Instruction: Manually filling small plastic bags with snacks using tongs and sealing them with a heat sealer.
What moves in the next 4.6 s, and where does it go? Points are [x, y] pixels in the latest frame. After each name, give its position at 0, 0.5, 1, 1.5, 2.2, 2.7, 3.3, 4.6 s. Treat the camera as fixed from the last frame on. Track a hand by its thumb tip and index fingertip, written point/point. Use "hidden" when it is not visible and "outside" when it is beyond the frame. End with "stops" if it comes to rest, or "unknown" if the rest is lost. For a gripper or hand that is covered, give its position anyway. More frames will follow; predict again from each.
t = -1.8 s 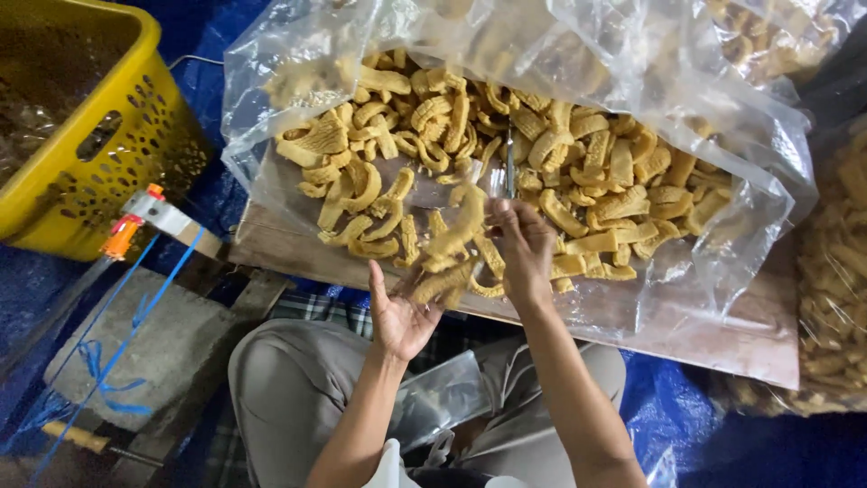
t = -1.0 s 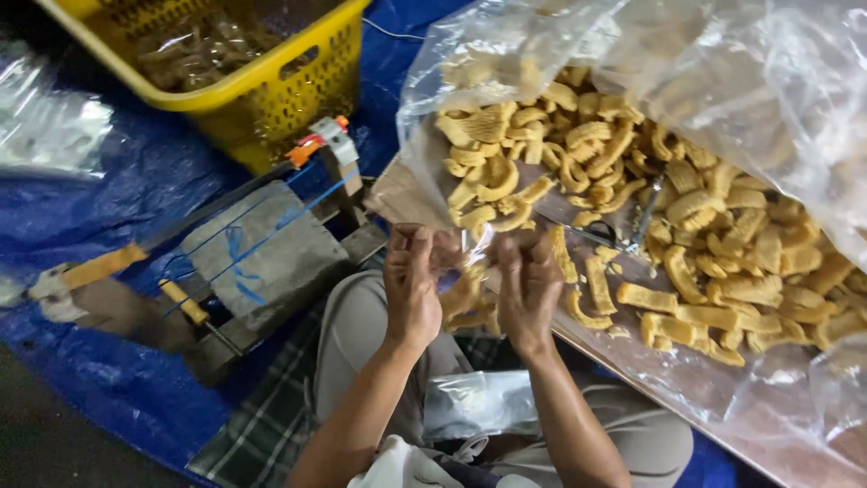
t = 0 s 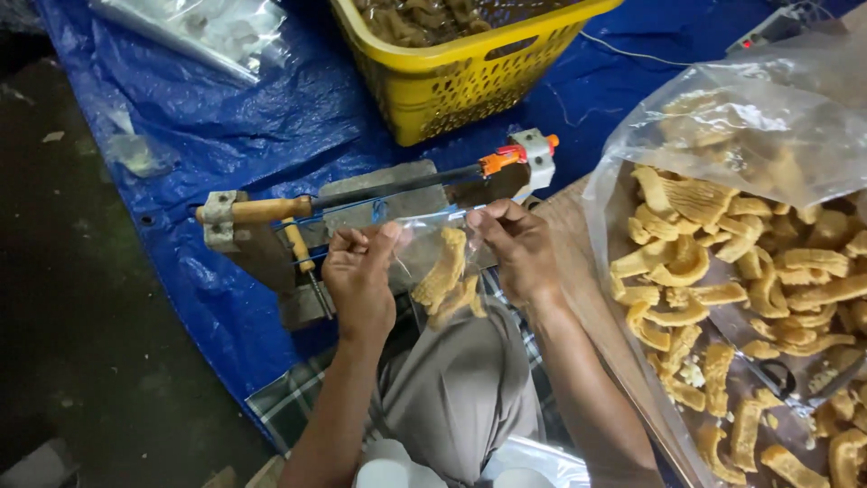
small clear snack bag: [440, 264] [412, 250] [411, 250] [503, 294] [596, 411] [623, 40] hidden hidden
left hand: [390, 226]/[365, 250] [363, 216]/[342, 245] [358, 217]/[339, 246] [496, 273]/[488, 261] [548, 346]/[547, 330] [587, 431]/[590, 430] outside outside
right hand: [471, 213]/[477, 222] [444, 199]/[443, 203] [441, 200]/[439, 204] [521, 262]/[521, 255] [554, 441]/[546, 401] [758, 194]/[696, 116] [586, 476]/[567, 460] outside

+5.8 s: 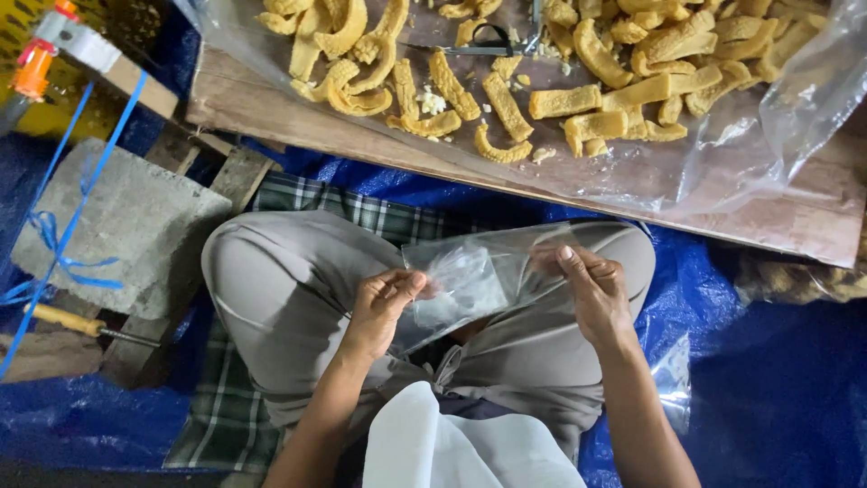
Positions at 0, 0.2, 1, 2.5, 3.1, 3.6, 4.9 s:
metal tongs: [522, 41] [522, 41] [522, 41] [522, 41] [522, 41] outside outside
small clear snack bag: [494, 264] [478, 266] [476, 251] [449, 238] [399, 140] [352, 153] [334, 36]
left hand: [424, 274]/[428, 279] [420, 273]/[416, 279] [453, 298]/[460, 292] [434, 258]/[435, 251] [349, 173]/[360, 170] [327, 149]/[341, 134] [311, 113]/[327, 110]
right hand: [565, 246]/[542, 257] [566, 244]/[543, 254] [457, 272]/[471, 273] [461, 235]/[478, 214] [473, 95]/[486, 115] [489, 4]/[527, 6] outside

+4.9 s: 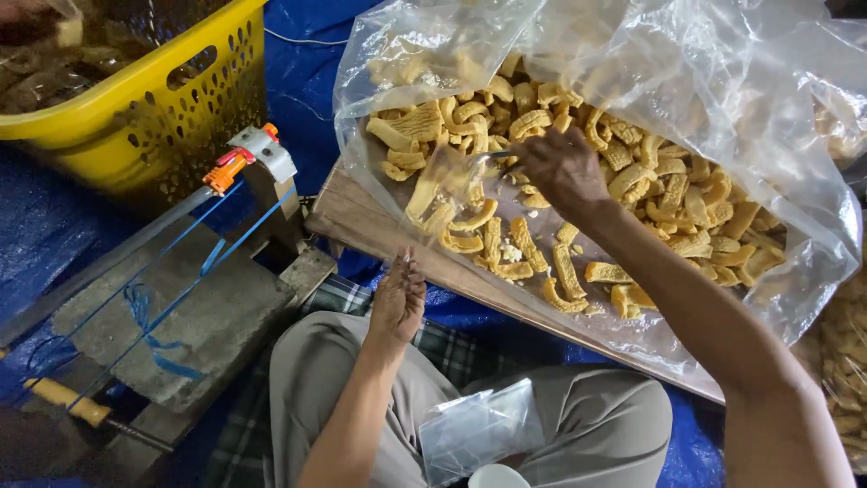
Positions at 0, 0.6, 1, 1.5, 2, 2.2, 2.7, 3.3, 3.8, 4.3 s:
metal tongs: [504, 156] [697, 139] [761, 145] [703, 126] [595, 161] [597, 158] [657, 158] [641, 185] [581, 149] [614, 139]
small clear snack bag: [436, 203] [473, 212] [532, 208] [523, 205] [502, 200] [505, 202] [507, 226] [520, 235] [461, 231] [470, 212]
left hand: [400, 252]/[412, 251] [447, 252]/[455, 236] [494, 246]/[505, 232] [483, 246]/[497, 239] [464, 246]/[471, 243] [469, 248]/[478, 240] [485, 259]/[491, 240] [468, 233]/[505, 216] [413, 243]/[441, 216] [441, 235]/[454, 229]
right hand: [526, 163]/[519, 154] [741, 168]/[731, 128] [820, 161]/[790, 130] [758, 152]/[737, 96] [597, 181]/[605, 171] [604, 179]/[610, 164] [673, 192]/[686, 169] [672, 238]/[681, 177] [588, 168]/[596, 146] [618, 162]/[630, 142]

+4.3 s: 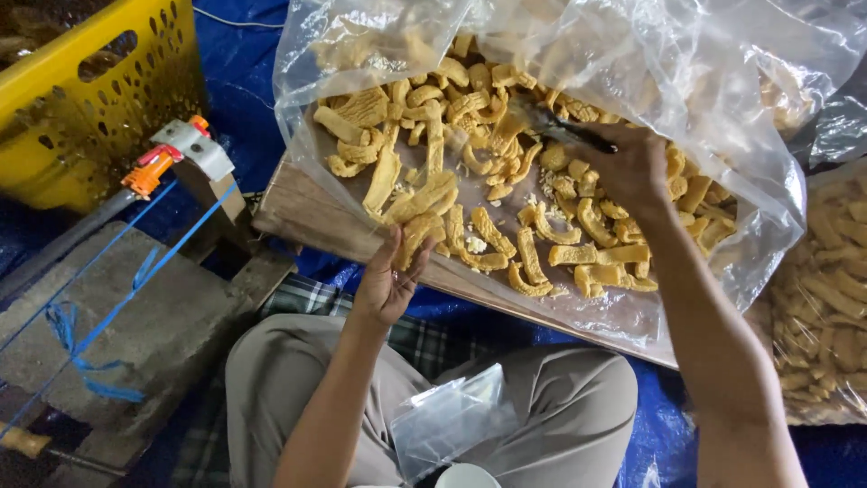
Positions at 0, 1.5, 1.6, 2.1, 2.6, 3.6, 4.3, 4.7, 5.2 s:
metal tongs: [562, 130] [552, 157] [543, 182] [544, 206] [525, 176] [549, 250] [550, 237] [553, 198] [599, 204]
small clear snack bag: [423, 210] [402, 195] [408, 207] [438, 218] [434, 213] [431, 219] [436, 208] [442, 221] [456, 234]
left hand: [394, 237]/[408, 229] [362, 230]/[384, 223] [366, 232]/[386, 226] [400, 235]/[413, 227] [398, 232]/[407, 217] [404, 242]/[417, 230] [401, 238]/[420, 225] [408, 241]/[422, 232] [414, 255]/[432, 245]
right hand: [567, 154]/[578, 133] [548, 181]/[563, 156] [541, 205]/[562, 185] [553, 226]/[556, 208] [538, 211]/[538, 213] [564, 262]/[566, 251] [579, 237]/[559, 218] [589, 196]/[572, 189] [662, 190]/[654, 195]

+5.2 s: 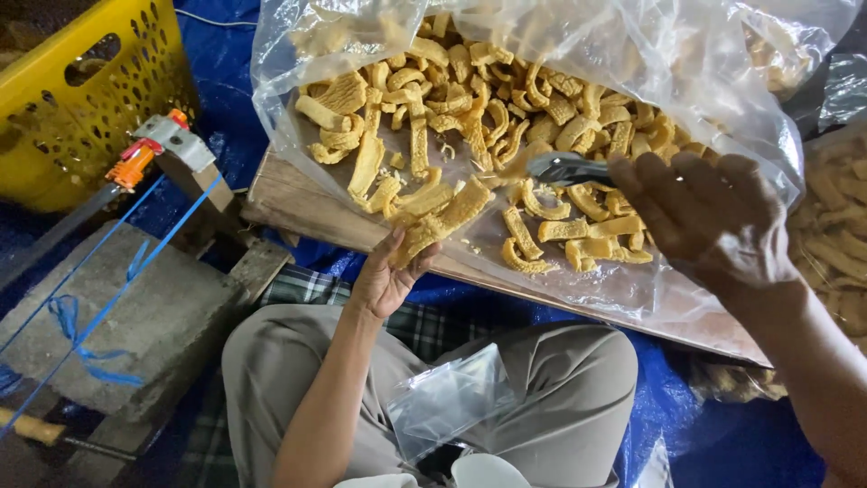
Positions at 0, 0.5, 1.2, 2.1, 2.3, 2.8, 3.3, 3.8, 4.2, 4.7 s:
metal tongs: [576, 169] [607, 167] [557, 169] [532, 213] stops
small clear snack bag: [442, 213] [448, 219] [431, 234] [436, 291] [380, 316] [267, 365] [134, 387] outside outside outside
left hand: [400, 235]/[420, 225] [405, 239]/[427, 229] [381, 234]/[411, 217] [404, 284]/[413, 254] [368, 286]/[367, 277] [175, 323]/[203, 320] [17, 384]/[15, 359] outside outside outside
right hand: [637, 150]/[629, 155] [660, 156]/[677, 155] [543, 195]/[572, 165] [462, 246]/[457, 259] [415, 263]/[389, 283] [274, 281]/[274, 296] [155, 321]/[130, 311] [6, 356]/outside outside outside

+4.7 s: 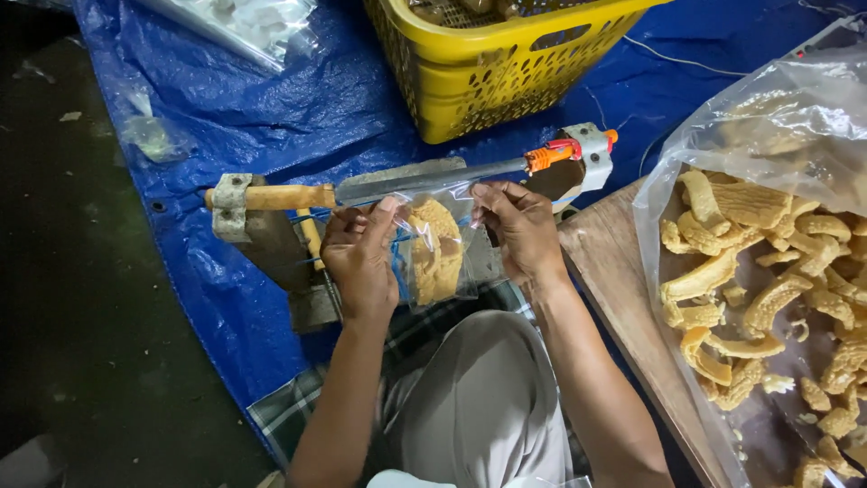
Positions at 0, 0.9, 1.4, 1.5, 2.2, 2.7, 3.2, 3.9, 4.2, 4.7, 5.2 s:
small clear plastic bag: hidden hidden hidden outside outside outside [808, 429] outside outside outside outside
left hand: [385, 202]/[366, 223] [588, 474]/[601, 467] outside outside outside outside/[664, 485] [718, 402]/[712, 393] [808, 435]/[806, 435] [784, 431]/[780, 426] outside [689, 471]/[680, 469]
right hand: [474, 188]/[476, 197] outside outside outside outside outside outside outside outside outside outside

